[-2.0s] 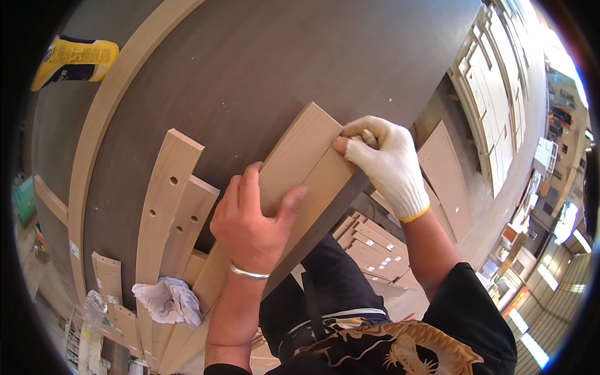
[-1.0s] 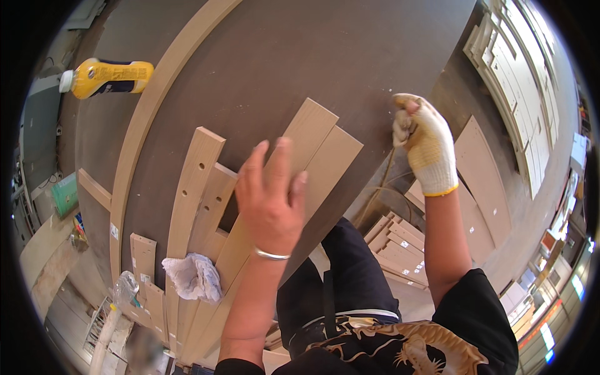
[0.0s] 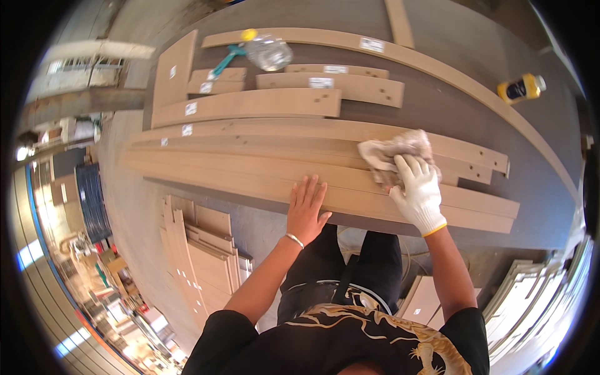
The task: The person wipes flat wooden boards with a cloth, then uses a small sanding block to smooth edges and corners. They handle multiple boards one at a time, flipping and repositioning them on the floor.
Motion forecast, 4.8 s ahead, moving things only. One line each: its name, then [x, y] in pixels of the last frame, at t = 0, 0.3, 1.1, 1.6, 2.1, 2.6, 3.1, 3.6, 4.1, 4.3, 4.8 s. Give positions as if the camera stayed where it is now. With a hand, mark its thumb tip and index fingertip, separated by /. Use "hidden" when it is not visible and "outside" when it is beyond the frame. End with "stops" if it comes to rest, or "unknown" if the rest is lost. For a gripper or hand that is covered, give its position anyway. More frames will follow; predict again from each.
white wiping cloth: [396, 156] [428, 128] [390, 122] stops
pair of long narrow wooden strips: [305, 187] [257, 182] [213, 179] [183, 231] [171, 283] [198, 326] [214, 332] [215, 315] [204, 305] [202, 299] [200, 296]
left hand: [327, 214]/[322, 183] [264, 193]/[257, 155] [261, 193]/[264, 191] [209, 218]/[213, 196] [185, 255]/[190, 247] [205, 306]/[217, 308] [224, 319]/[238, 331] [229, 309]/[237, 310] [218, 291]/[222, 289] [222, 287]/[231, 288] [221, 297]/[228, 303]
right hand: [402, 185]/[401, 162] [436, 138]/[441, 135] [316, 195]/[302, 152] [336, 278]/[317, 238] [281, 304]/[250, 258] [218, 296]/[224, 288] [216, 283]/[223, 277] [215, 268]/[220, 256] [203, 262]/[205, 255] [203, 257]/[201, 255] [200, 215]/[202, 199]

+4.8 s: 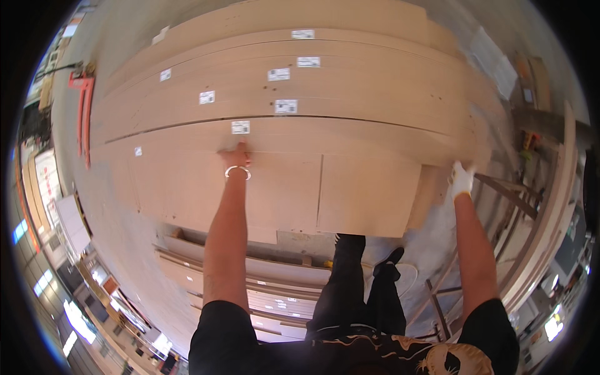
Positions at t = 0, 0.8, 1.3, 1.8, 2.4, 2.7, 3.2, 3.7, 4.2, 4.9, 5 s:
white wiping cloth: [467, 347] [467, 347] [467, 347] [467, 347] [467, 347] [467, 347] [467, 347] [467, 347] [473, 339] [489, 347] [490, 357]
pair of long narrow wooden strips: [262, 136] [256, 135] [254, 136] [348, 150] [411, 185] stops
long wide wooden board with drilled holes: [548, 216] [548, 216] [548, 216] [548, 216] [548, 216] [548, 216] [484, 302] [482, 301] [494, 304] [489, 323] [492, 331]
left hand: [242, 140]/[227, 146] [241, 125]/[226, 146] [236, 125]/[216, 136] [238, 125]/[224, 120] [388, 226]/[395, 208] [429, 302]/[439, 297] [468, 305]/[481, 307] [468, 301]/[472, 301] [466, 305]/[471, 303] [462, 324]/[472, 314] [468, 333]/[479, 324]
right hand: [456, 161]/[468, 164] [478, 151]/[489, 148] [474, 153]/[484, 145] [461, 161]/[471, 157] [397, 315]/[402, 311] [387, 327]/[390, 324] [377, 341]/[372, 336] [419, 346]/[418, 346] [459, 340]/[465, 337] [481, 358]/[485, 349] [482, 364]/[489, 353]

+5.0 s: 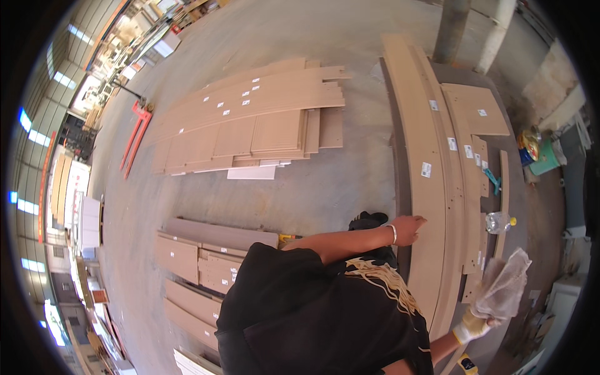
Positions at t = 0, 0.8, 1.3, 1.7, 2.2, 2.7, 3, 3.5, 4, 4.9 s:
white wiping cloth: [502, 287] [451, 284] [469, 265] [439, 266] [407, 289] [391, 332] [399, 327] [380, 294] [417, 295] [479, 276]
clear plastic bottle with yellow cap: [498, 222] [498, 222] [498, 222] [498, 222] [498, 222] [498, 222] [498, 222] [498, 222] [497, 222] [510, 238]
left hand: [415, 235]/[424, 219] [414, 227]/[419, 222] [457, 229]/[452, 230] [444, 249]/[433, 249] [418, 269]/[410, 268] [368, 322]/[388, 330] [348, 311]/[372, 327] [455, 216]/[462, 216] [484, 209]/[495, 205] [493, 235]/[499, 243]
right hand: [497, 308]/[499, 288] [440, 297]/[448, 291] [446, 287]/[449, 277] [429, 266]/[434, 270] [401, 293]/[408, 295] [377, 328]/[391, 320] [374, 320]/[388, 314] [365, 292]/[368, 291] [399, 300]/[401, 298] [467, 284]/[467, 275]

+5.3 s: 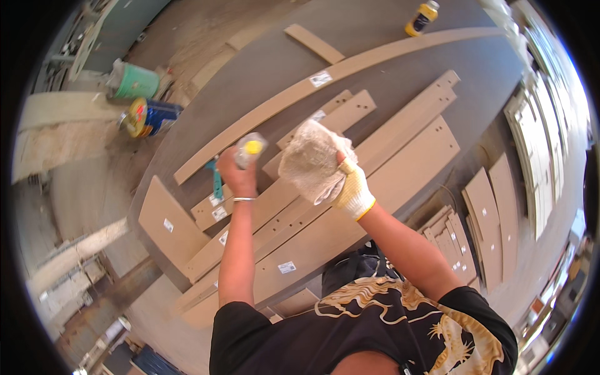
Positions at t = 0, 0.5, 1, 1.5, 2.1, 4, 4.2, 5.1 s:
white wiping cloth: [314, 161] [409, 189] [448, 134] [439, 125] [425, 130] [222, 306] [214, 293] [186, 317]
long wide wooden board with drilled holes: [319, 236] [319, 236] [318, 215] [322, 215] [321, 232] [239, 293] [234, 293] [227, 297]
left hand: [254, 158]/[237, 149] [303, 223]/[284, 210] [298, 230]/[279, 220] [301, 230]/[282, 220] [309, 230]/[288, 220] [236, 315]/[224, 312] [238, 319]/[224, 318] [238, 301]/[226, 297]
right hand: [341, 151]/[320, 144] [400, 201]/[399, 190] [441, 144]/[446, 134] [432, 132]/[433, 121] [413, 141]/[410, 127] [237, 310]/[231, 308] [225, 298]/[217, 294] [195, 318]/[195, 318]

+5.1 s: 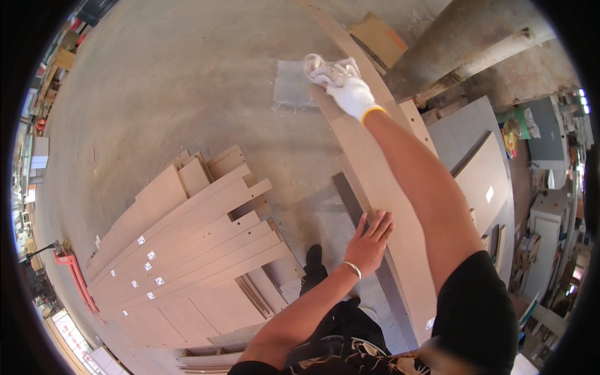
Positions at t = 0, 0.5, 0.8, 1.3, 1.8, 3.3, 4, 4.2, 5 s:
white wiping cloth: [330, 72] [335, 70] [338, 73] [382, 181] [369, 103] [405, 346] [357, 365] [363, 371] [361, 370]
long wide wooden board with drilled holes: [405, 239] [410, 243] [408, 250] [402, 230] [402, 230] [427, 316] [421, 339] [429, 345] [425, 320]
left hand: [383, 245]/[391, 224] [384, 244]/[392, 223] [383, 246]/[391, 224] [296, 342]/[297, 332] [305, 313]/[322, 316] [389, 318]/[417, 307] [397, 312]/[416, 311] [416, 318]/[421, 312] [425, 321]/[425, 313]
right hand: [322, 94]/[317, 89] [334, 85]/[326, 80] [326, 83]/[321, 76] [380, 197]/[377, 182] [372, 123]/[362, 108] [394, 351]/[401, 344] [354, 368]/[359, 365] [359, 371]/[365, 369] [357, 374]/[361, 373]

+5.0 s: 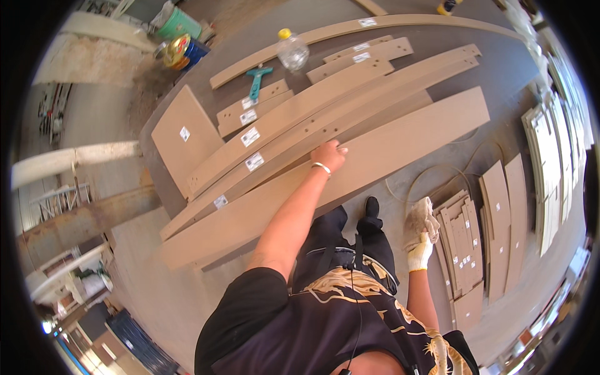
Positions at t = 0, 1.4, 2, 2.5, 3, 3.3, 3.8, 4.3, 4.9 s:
white wiping cloth: [421, 221] [423, 165] [351, 183] [473, 88] [461, 76] [442, 86] [449, 111] [430, 109] [218, 222]
long wide wooden board with drilled holes: [319, 176] [308, 188] [359, 157] [379, 145] [381, 139] [384, 138] [381, 140] [313, 183] [241, 219]
left hand: [346, 150]/[337, 150] [324, 219]/[316, 198] [324, 170]/[314, 153] [368, 160]/[367, 134] [366, 161]/[367, 135] [364, 161]/[364, 135] [367, 160]/[368, 134] [378, 160]/[372, 136] [248, 235]/[236, 232]
right hand: [424, 230]/[427, 220] [433, 160]/[428, 152] [354, 190]/[350, 178] [469, 92]/[472, 87] [455, 87]/[453, 76] [443, 90]/[443, 88] [451, 117]/[451, 113] [433, 126]/[428, 109] [225, 229]/[219, 222]

